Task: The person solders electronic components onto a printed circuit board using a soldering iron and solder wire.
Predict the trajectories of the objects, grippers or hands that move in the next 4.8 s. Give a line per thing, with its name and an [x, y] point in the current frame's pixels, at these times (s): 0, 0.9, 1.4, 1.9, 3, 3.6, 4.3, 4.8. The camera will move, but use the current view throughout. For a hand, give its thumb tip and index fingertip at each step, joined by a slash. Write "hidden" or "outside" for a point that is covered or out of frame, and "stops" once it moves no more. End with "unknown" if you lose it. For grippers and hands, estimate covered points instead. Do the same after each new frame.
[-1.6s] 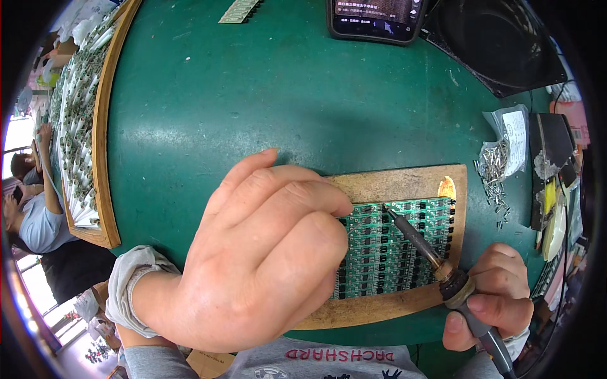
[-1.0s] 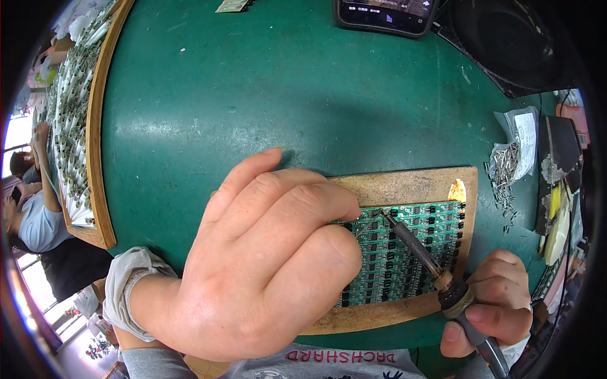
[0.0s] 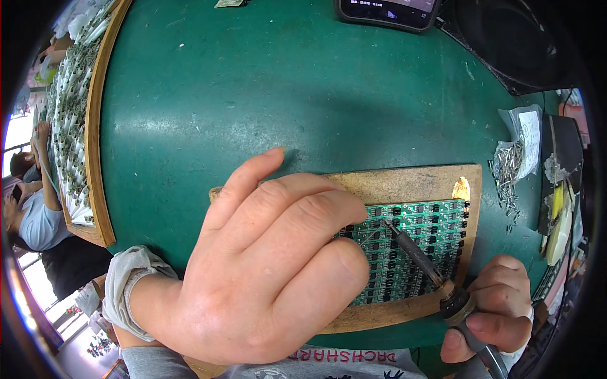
grey soldering iron: [454, 302] [454, 310] [453, 313] [454, 313] [455, 322] [455, 333] [445, 320] [452, 335]
thin silver solder wire: [370, 236] [373, 244] [370, 246] hidden [375, 265] [382, 270] [366, 264] [370, 267]
left hand: [318, 259]/[320, 265] [318, 264]/[318, 273] [317, 266]/[316, 274] [328, 275]/[321, 287] [312, 267]/[309, 277] [339, 288]/[330, 292] [328, 282]/[321, 292] [337, 298]/[329, 301]
right hand: [430, 341]/[479, 322] [431, 349]/[478, 328] [430, 353]/[475, 331] [431, 353]/[476, 333] [442, 351]/[477, 343] [439, 360]/[476, 349] [429, 361]/[468, 345] [429, 367]/[472, 350]

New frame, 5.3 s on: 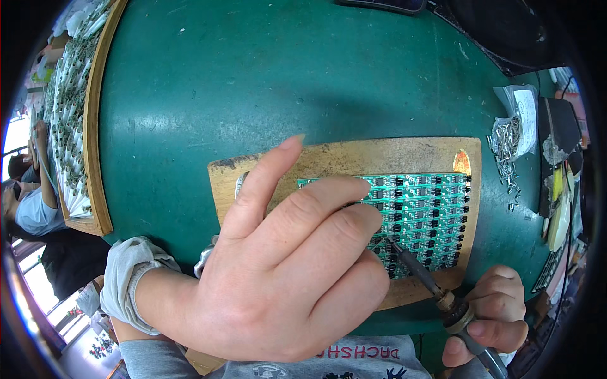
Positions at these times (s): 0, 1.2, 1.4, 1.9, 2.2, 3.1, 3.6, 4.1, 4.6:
grey soldering iron: [454, 311] [449, 321] [449, 318] [450, 326] [448, 331] [451, 333] [446, 330] [444, 330] [447, 336]
left hand: [339, 269]/[331, 274] [341, 280]/[338, 271] [340, 281]/[339, 273] [332, 281]/[334, 275] [338, 291]/[339, 281] [341, 289]/[341, 281] unknown
right hand: [428, 354]/[479, 327] [450, 353]/[477, 333] [451, 349]/[475, 334] [445, 364]/[470, 336] [442, 349]/[447, 344] [447, 370]/[476, 346] [441, 357]/[471, 342] [444, 364]/[470, 344] [439, 367]/[471, 347]

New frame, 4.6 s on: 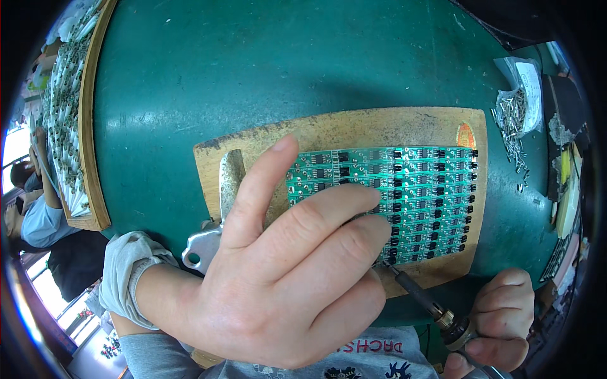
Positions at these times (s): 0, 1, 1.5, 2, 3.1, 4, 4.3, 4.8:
grey soldering iron: [455, 330] [454, 333] [515, 289] hidden [439, 252] [463, 271] [444, 274] [435, 277]
thin silver solder wire: hidden hidden hidden hidden hidden [309, 206] [309, 202] [311, 191]
left hand: [343, 282]/[341, 278] [359, 277]/[356, 276] [275, 239]/[264, 242] [281, 273]/[275, 275] [379, 319]/[385, 318] [273, 229]/[256, 241] [275, 225]/[262, 232] [276, 219]/[264, 224]
right hand: [446, 364]/[481, 342] [443, 363]/[476, 349] [484, 330]/[531, 316] unknown

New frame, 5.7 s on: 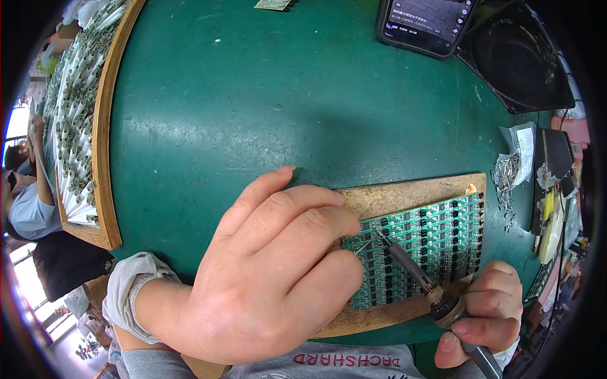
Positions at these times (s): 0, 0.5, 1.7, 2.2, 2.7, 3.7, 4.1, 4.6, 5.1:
grey soldering iron: [445, 307] [443, 313] [446, 314] [443, 317] [444, 313] [443, 319] [443, 321] [442, 320] [453, 327]
thin silver solder wire: [362, 248] [366, 249] [365, 251] [366, 255] [365, 252] [368, 259] [369, 261] [369, 257] [378, 277]
left hand: [321, 269]/[326, 271] [322, 275]/[327, 275] [322, 271]/[321, 274] [325, 275]/[328, 274] [324, 272]/[327, 272] [329, 285]/[327, 276] [328, 288]/[331, 274] [330, 284]/[330, 272] [333, 299]/[332, 296]
right hand: [429, 340]/[463, 326] [430, 346]/[462, 333] [429, 349]/[465, 331] [431, 353]/[461, 335] [428, 353]/[465, 331] [431, 357]/[464, 338] [431, 357]/[461, 340] [429, 358]/[463, 337] [435, 368]/[474, 342]

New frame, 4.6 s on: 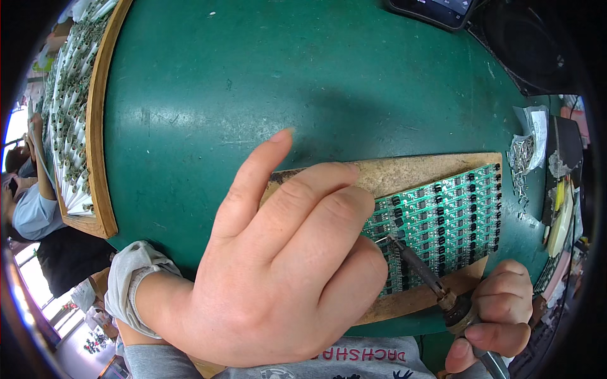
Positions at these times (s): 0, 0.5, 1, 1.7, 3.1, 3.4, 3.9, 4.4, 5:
grey soldering iron: [457, 312] [467, 320] [452, 316] [460, 326] [466, 322] [451, 325] [464, 312] [457, 327] [453, 325]
thin silver solder wire: [381, 241] [392, 263] [382, 249] [386, 254] [387, 261] [400, 294] [414, 338] [380, 280] [380, 280]
left hand: [337, 270]/[338, 257] [341, 288]/[341, 285] [344, 268]/[345, 266] [350, 276]/[348, 268] [344, 282]/[346, 274] [396, 360]/[400, 361] [369, 364]/[382, 357] [351, 293]/[356, 301] unknown
right hand: [442, 353]/[479, 331] [446, 364]/[488, 336] [433, 358]/[474, 335] [456, 362]/[484, 340] [443, 368]/[484, 339] [408, 363]/[469, 351] [432, 338]/[471, 330] [438, 360]/[477, 342] [435, 358]/[471, 341]

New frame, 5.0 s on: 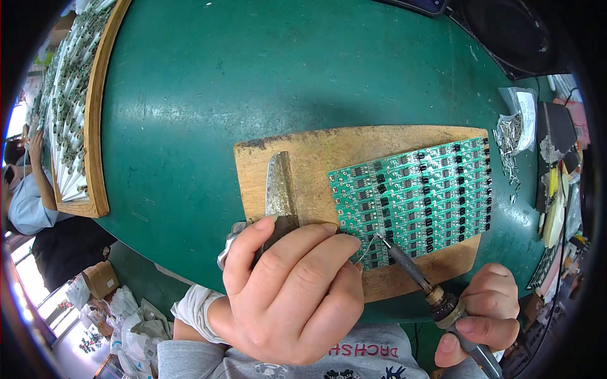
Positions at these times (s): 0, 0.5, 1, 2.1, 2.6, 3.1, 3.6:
grey soldering iron: [446, 307] [449, 314] [445, 314] [446, 315] [445, 318] stops
thin silver solder wire: [364, 256] [363, 257] [368, 258] [369, 265] [368, 262] [368, 267] [373, 268]
right hand: [428, 344]/[466, 323] [435, 349]/[473, 327] [443, 351]/[477, 325] [439, 351]/[472, 331] [443, 354]/[474, 328] [452, 359]/[475, 333] [447, 356]/[473, 334]

